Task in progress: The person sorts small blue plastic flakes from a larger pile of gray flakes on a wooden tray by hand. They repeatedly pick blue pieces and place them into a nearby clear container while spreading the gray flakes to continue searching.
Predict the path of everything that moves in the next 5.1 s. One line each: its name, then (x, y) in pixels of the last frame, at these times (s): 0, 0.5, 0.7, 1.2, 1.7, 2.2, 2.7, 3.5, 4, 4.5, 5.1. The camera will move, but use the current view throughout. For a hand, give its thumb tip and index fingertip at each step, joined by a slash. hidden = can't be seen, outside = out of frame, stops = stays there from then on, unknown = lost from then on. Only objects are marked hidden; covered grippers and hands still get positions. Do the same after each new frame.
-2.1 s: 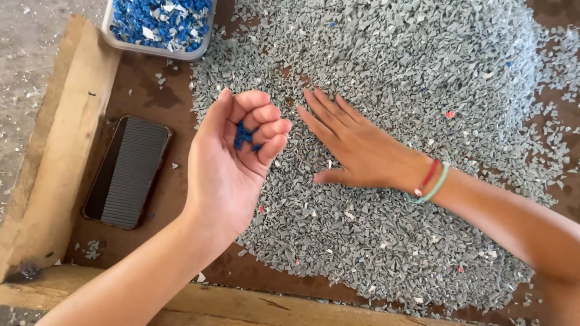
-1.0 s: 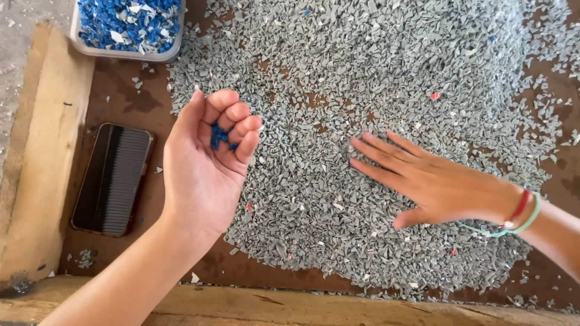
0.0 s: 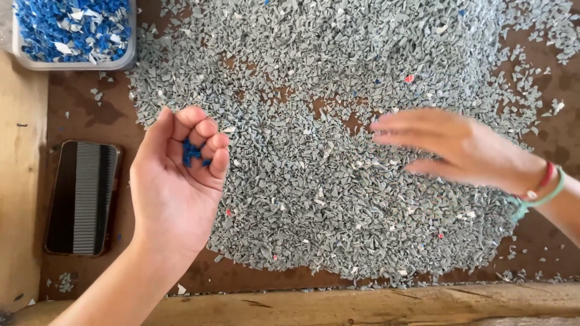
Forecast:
handful of blue plastic flakes: (192, 153) (192, 151) (197, 154) (225, 174) (282, 216) (301, 242) (291, 231) (285, 225) stops
small blue plastic flake: (377, 81) (377, 81) (381, 84) (384, 109) hidden hidden hidden hidden hidden hidden hidden
left hand: (169, 113)/(197, 118) (169, 112)/(198, 118) (175, 116)/(203, 122) (211, 134)/(245, 145) (288, 181)/(319, 202) (312, 205)/(345, 232) (298, 191)/(331, 216) (291, 184)/(328, 211) (292, 186)/(329, 214) (293, 186)/(330, 214) (293, 186)/(328, 210)
right hand: (408, 164)/(376, 137) (378, 92)/(379, 77) (382, 88)/(386, 78) (392, 111)/(391, 110) (375, 231)/(368, 222) (332, 298)/(305, 278) (325, 142)/(310, 84) (337, 177)/(298, 113) (305, 204)/(263, 147) (382, 241)/(342, 175) (395, 167)/(377, 105)

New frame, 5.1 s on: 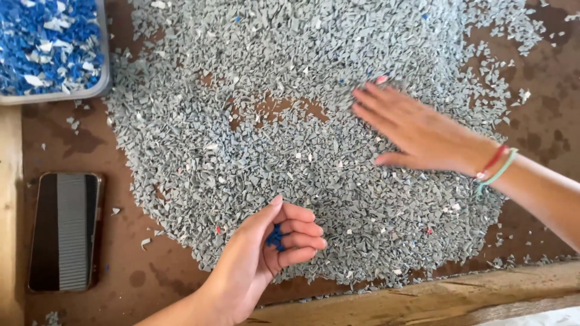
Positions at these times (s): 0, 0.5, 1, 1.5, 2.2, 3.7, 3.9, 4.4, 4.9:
handful of blue plastic flakes: (275, 237) (272, 232) (270, 230) (267, 227) (269, 229) (280, 241) (280, 240) (276, 237) (275, 236)
left hand: (277, 198)/(313, 218) (272, 194)/(308, 213) (270, 190)/(306, 211) (266, 187)/(303, 208) (269, 191)/(307, 210) (282, 200)/(318, 221) (282, 199)/(318, 221) (276, 198)/(312, 216) (274, 198)/(308, 217)
right hand: (374, 169)/(351, 111) (427, 231)/(381, 172) (350, 139)/(331, 97) (386, 206)/(338, 153) (334, 132)/(328, 123) (369, 182)/(339, 110) (331, 188)/(293, 126) (402, 244)/(362, 172) (434, 170)/(424, 111)

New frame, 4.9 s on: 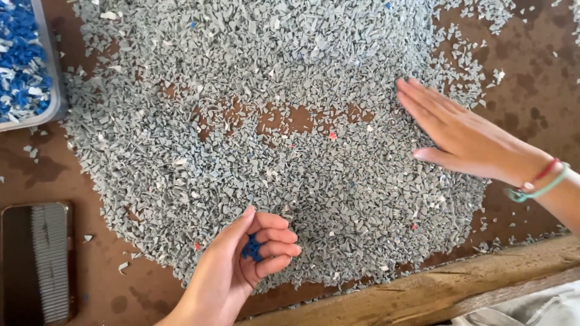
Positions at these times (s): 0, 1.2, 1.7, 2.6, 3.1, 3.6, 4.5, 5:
handful of blue plastic flakes: (252, 248) (241, 242) (243, 243) (243, 241) (240, 242) (247, 247) (249, 252) (247, 248)
pile of gray plastic flakes: (283, 139) (275, 140) stops
left hand: (249, 209)/(285, 225) (235, 202)/(273, 215) (236, 201)/(277, 215) (238, 200)/(280, 214) (235, 200)/(278, 214) (243, 206)/(287, 221) stops
right hand: (410, 163)/(395, 103) (418, 228)/(369, 169) (334, 178)/(300, 120) (356, 184)/(320, 147) (333, 226)/(280, 165) (268, 158)/(237, 103) (259, 155)/(226, 119) (212, 119)/(210, 113)

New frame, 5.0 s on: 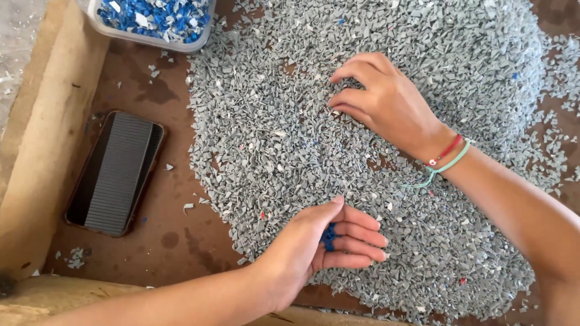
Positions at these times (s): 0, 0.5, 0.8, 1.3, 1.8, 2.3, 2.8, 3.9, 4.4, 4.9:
handful of blue plastic flakes: (329, 236) (328, 237) (328, 237) (327, 237) (324, 233) (333, 252) (333, 252) stops
pile of gray plastic flakes: (373, 149) (373, 149) (373, 149) (373, 149) (373, 149) (373, 149) (373, 149) (364, 148) (362, 147) (366, 144)
small blue plastic flake: hidden hidden (340, 106) (352, 115) (353, 199) hidden hidden hidden hidden hidden
left hand: (340, 195)/(379, 230) (340, 194)/(379, 229) (341, 195)/(379, 230) (337, 196)/(376, 229) (333, 195)/(371, 221) (346, 213)/(369, 240) (347, 211)/(382, 246) (346, 207)/(382, 245) stops
right hand: (334, 108)/(336, 103) (342, 109)/(343, 107) (342, 111)/(349, 104) (355, 117)/(359, 120) (358, 203)/(358, 202) (359, 246)/(366, 252) (347, 123)/(358, 118) (314, 141)/(304, 70) (308, 186)/(282, 117) (297, 102)/(297, 56)

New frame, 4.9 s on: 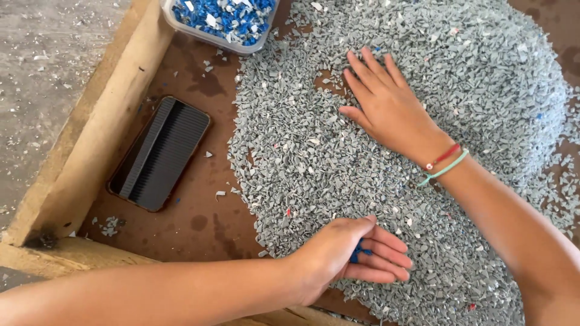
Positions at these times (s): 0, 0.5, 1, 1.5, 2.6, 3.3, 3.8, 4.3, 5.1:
small blue plastic flake: hidden hidden (369, 65) (369, 65) hidden hidden hidden hidden (353, 76)
right hand: (340, 113)/(344, 72) (354, 97)/(348, 74) (302, 103)/(310, 54) (334, 163)/(330, 102) (360, 74)/(356, 65) (364, 67)/(368, 61) (361, 77)/(360, 67) (357, 72)/(361, 67) (359, 80)/(357, 71)

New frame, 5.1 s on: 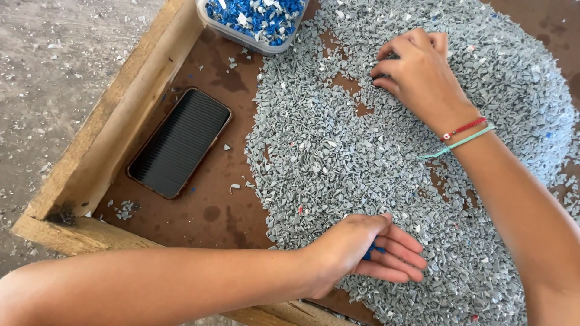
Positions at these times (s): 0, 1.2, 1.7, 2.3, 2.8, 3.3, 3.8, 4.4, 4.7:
handful of blue plastic flakes: (372, 251) (357, 199) (362, 209) hidden hidden hidden hidden hidden hidden
small blue plastic flake: (373, 81) (397, 180) (378, 203) hidden hidden hidden hidden hidden hidden
left hand: (391, 209)/(421, 253) (362, 166)/(394, 183) (368, 174)/(402, 195) (355, 37)/(327, 70) outside outside outside (218, 96)/(215, 47) (122, 146)/(138, 121)
right hand: (376, 86)/(376, 77) (399, 182)/(397, 181) (389, 207)/(373, 192) (547, 282)/(533, 263) (566, 301)/(561, 277) (568, 324)/(566, 295) outside outside/(563, 265) outside/(500, 293)

